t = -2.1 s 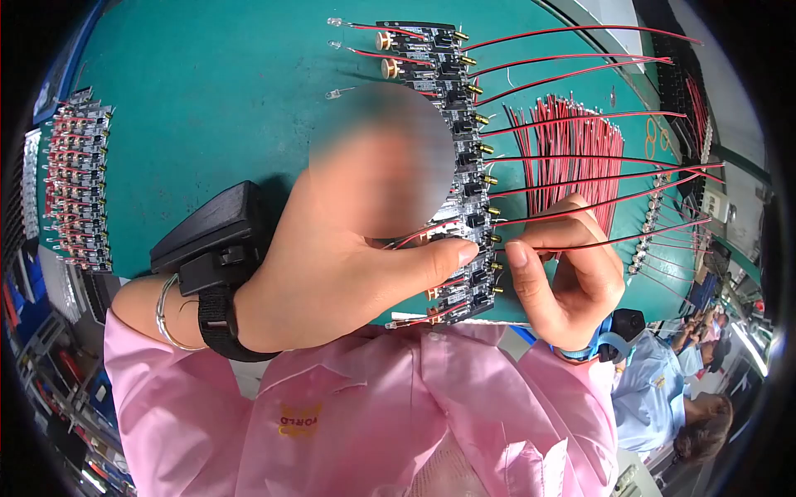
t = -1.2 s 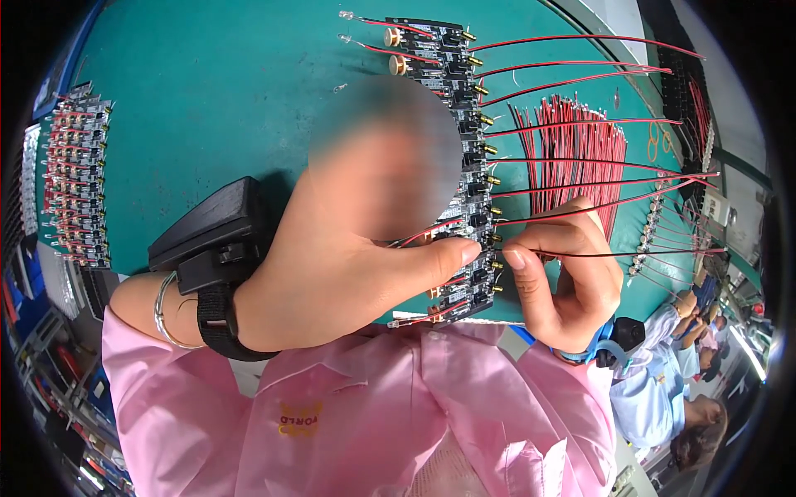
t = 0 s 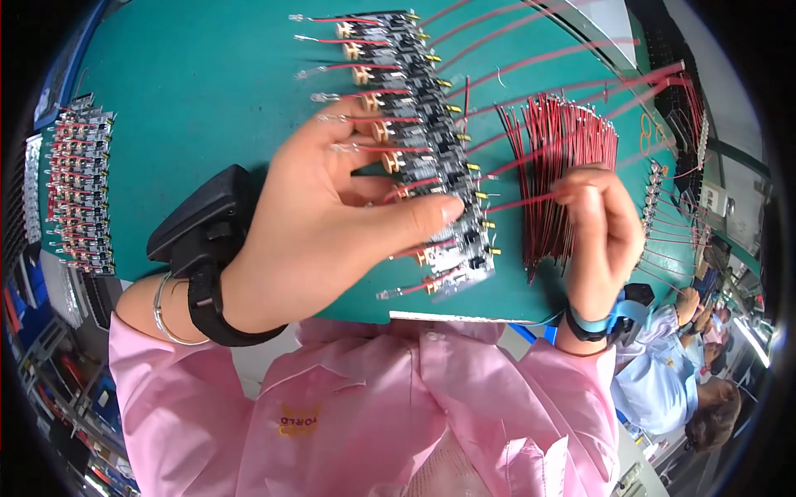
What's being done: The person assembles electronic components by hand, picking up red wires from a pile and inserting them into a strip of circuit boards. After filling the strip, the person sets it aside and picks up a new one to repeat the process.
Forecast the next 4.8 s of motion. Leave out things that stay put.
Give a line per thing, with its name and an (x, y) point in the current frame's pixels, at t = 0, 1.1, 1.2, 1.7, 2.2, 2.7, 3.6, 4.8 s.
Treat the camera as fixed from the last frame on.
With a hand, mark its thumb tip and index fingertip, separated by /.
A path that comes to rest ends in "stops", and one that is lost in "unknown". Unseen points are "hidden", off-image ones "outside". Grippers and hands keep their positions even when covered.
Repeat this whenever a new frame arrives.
red and black wire: (578, 186) (583, 162) (582, 162) (585, 166) (584, 168) (584, 169) (582, 166) (579, 163)
red and black wire: hidden (581, 172) (594, 183) (602, 198) (604, 214) (604, 216) (598, 234) (597, 295)
left hand: (444, 212)/(425, 122) (436, 196)/(418, 103) (439, 197)/(422, 102) (443, 201)/(424, 105) unknown
right hand: (551, 198)/(565, 187) (545, 206)/(543, 183) (538, 209)/(538, 184) (522, 220)/(529, 206) (530, 245)/(535, 221) (525, 249)/(535, 231) (512, 258)/(526, 247) (510, 253)/(533, 251)

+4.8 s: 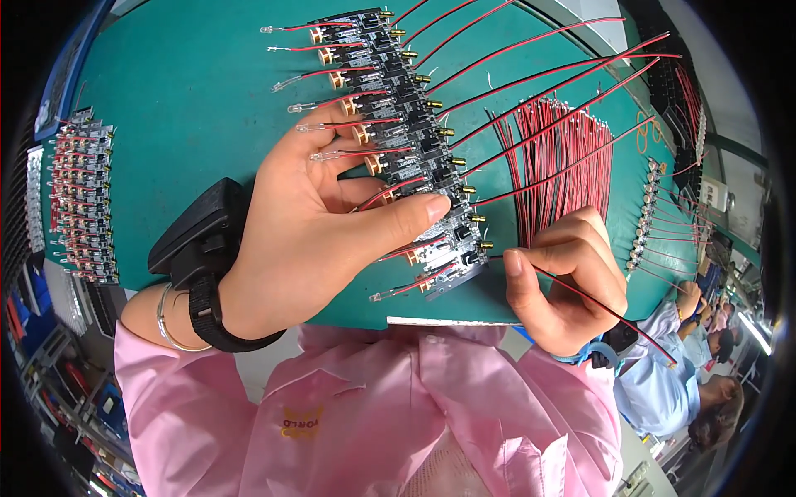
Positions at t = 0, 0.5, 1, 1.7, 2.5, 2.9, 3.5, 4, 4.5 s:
circuit board strip: (410, 147) (408, 145) (409, 146) (409, 147) (414, 143) (408, 147) (427, 130) (434, 154) (465, 168)
red and black wire: (568, 168) (569, 166) (570, 167) (569, 166) (566, 183) (564, 169) (545, 138) (563, 154) hidden
red and black wire: (591, 298) (591, 298) (587, 295) (588, 295) (584, 289) (584, 248) (635, 223) (645, 253) hidden
left hand: (432, 206)/(407, 112) (426, 207)/(406, 111) (429, 206)/(408, 109) (429, 205)/(406, 113) (432, 214)/(402, 114) (428, 206)/(404, 115) (434, 202)/(402, 119) (439, 208)/(412, 133) (409, 217)/(382, 130)
right hand: (503, 258)/(525, 256) (503, 254)/(527, 257) (500, 257)/(519, 258) (499, 258)/(519, 261) (491, 257)/(514, 267) (491, 254)/(510, 255) (482, 261)/(473, 248) (488, 282)/(469, 276) (491, 271)/(481, 264)

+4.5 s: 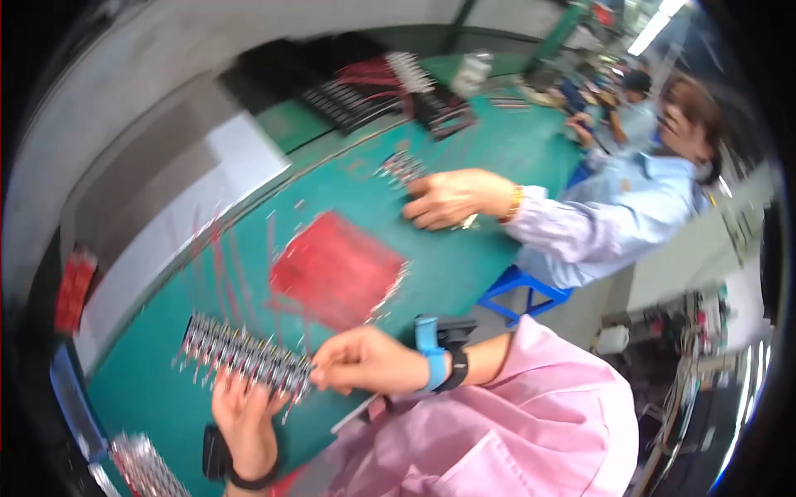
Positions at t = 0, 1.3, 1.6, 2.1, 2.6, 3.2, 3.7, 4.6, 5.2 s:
circuit board strip: (246, 355) (468, 192) (462, 188) (460, 190) (462, 188) (457, 184) stops
circuit board strip: (152, 470) (152, 470) (152, 470) (152, 470) (152, 470) (152, 470) (162, 460) (174, 484) (208, 329)
red and black wire: hidden (527, 164) (513, 166) (505, 172) (498, 161) hidden hidden hidden (505, 166)
red and black wire: hidden (546, 185) (532, 178) (524, 181) stops
left hand: (258, 386)/(231, 361) (241, 354)/(235, 340) (233, 361)/(224, 343) (232, 365)/(223, 346) (232, 361)/(225, 344) (194, 483)/(182, 483) (189, 491)/outside outside (239, 416)/(196, 385)
right hand: (319, 371)/(316, 372) (521, 227)/(516, 228) (511, 216)/(508, 221) (504, 219)/(504, 227) (504, 214)/(506, 222) (320, 305)/(319, 281) (324, 252)/(334, 231) (306, 251)/(308, 243) (307, 279)/(299, 286)

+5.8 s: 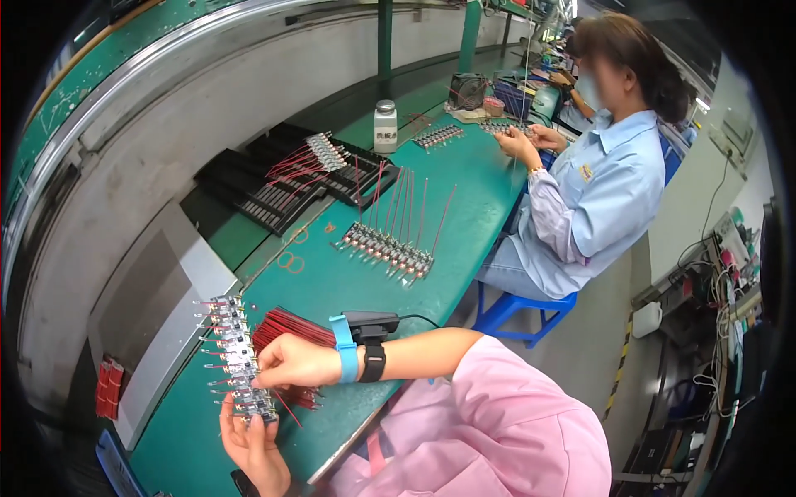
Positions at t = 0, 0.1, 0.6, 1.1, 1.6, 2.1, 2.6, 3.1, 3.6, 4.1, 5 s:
circuit board strip: (239, 357) (243, 362) (275, 419) (273, 430) (287, 431) (295, 433) (285, 432) (264, 432) (265, 430) (278, 428) (280, 418)
red and black wire: (281, 398) (283, 400) (321, 428) (349, 376) (360, 263) (269, 302) (257, 331) (229, 335) (228, 329) (253, 330) (278, 323)
left hand: (256, 417)/(230, 393) (253, 423)/(235, 397) (230, 424)/(245, 406) (255, 429)/(251, 411) (268, 429)/(264, 412) (281, 433)/(270, 411) (284, 438)/(271, 409) (267, 441)/(249, 408) (267, 440)/(247, 407) (278, 434)/(258, 401) (283, 424)/(266, 396)
right hand: (256, 383)/(263, 387) (258, 387)/(267, 392) (298, 433)/(308, 431) (333, 368)/(317, 363) (353, 297)/(357, 302) (268, 339)/(280, 341) (250, 368)/(254, 362) (231, 373)/(234, 372) (229, 370)/(232, 367) (244, 361)/(250, 361) (249, 357)/(264, 359)

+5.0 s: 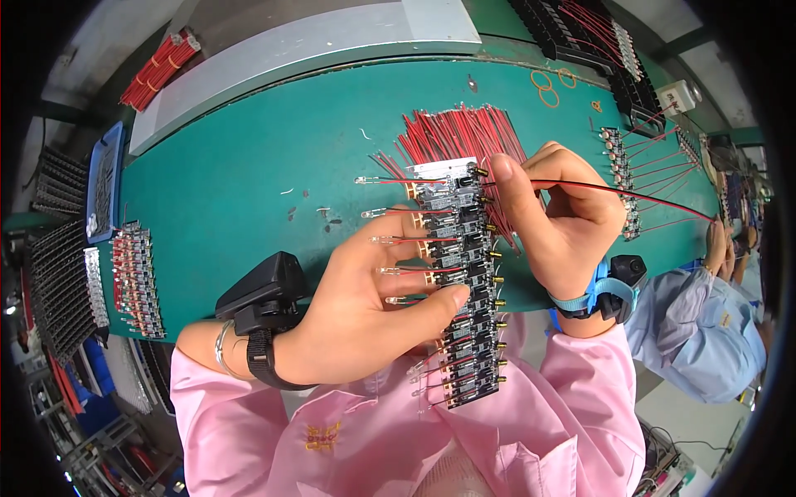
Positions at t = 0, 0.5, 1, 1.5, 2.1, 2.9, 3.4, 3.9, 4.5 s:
circuit board strip: (460, 283) (455, 283) (454, 285) (451, 275) (448, 274) (444, 270) (449, 272) stops
red and black wire: (602, 189) (603, 209) (601, 205) (507, 131) (525, 101) (515, 85) (521, 91) (527, 105) (530, 109)
red and black wire: hidden hidden hidden hidden hidden hidden (602, 141) (573, 176) (576, 164)
left hand: (458, 297)/(451, 229) (454, 300)/(444, 231) (452, 298)/(444, 229) (451, 274)/(431, 220) (446, 272)/(428, 218) (442, 263)/(426, 209) (446, 270)/(428, 212) stops
right hand: (494, 166)/(508, 187) (489, 174)/(514, 199) (484, 179)/(508, 201) (508, 135)/(506, 156) (473, 177)/(489, 180) (500, 160)/(497, 150) (562, 175)/(518, 164) (494, 184)/(484, 179) (496, 180)/(504, 180)

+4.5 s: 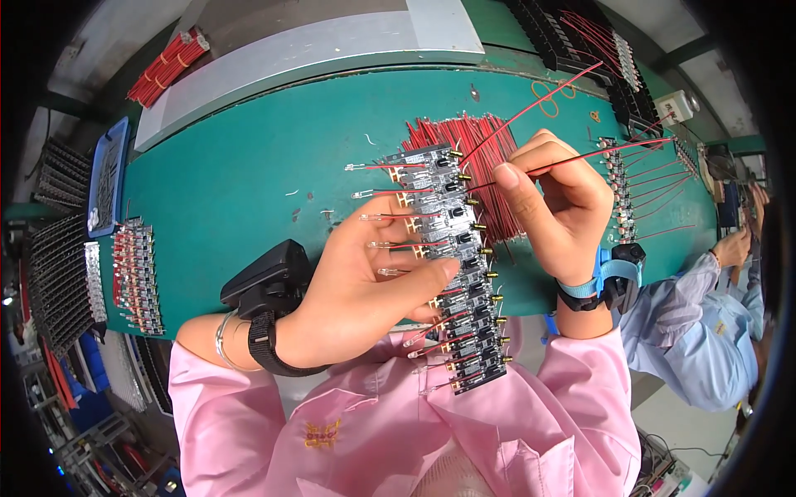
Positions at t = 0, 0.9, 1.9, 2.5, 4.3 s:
red and black wire: (529, 108) (529, 107) (530, 122) (533, 136) (534, 122)
red and black wire: (572, 159) (574, 161) (580, 216) (574, 180) (544, 111)
left hand: (455, 265)/(437, 209) (456, 263)/(442, 206) (451, 275)/(435, 215) (453, 273)/(441, 220) (445, 242)/(431, 201)
right hand: (497, 175)/(505, 175) (491, 174)/(506, 178) (490, 187)/(517, 203) (480, 195)/(496, 194) (518, 170)/(520, 148)

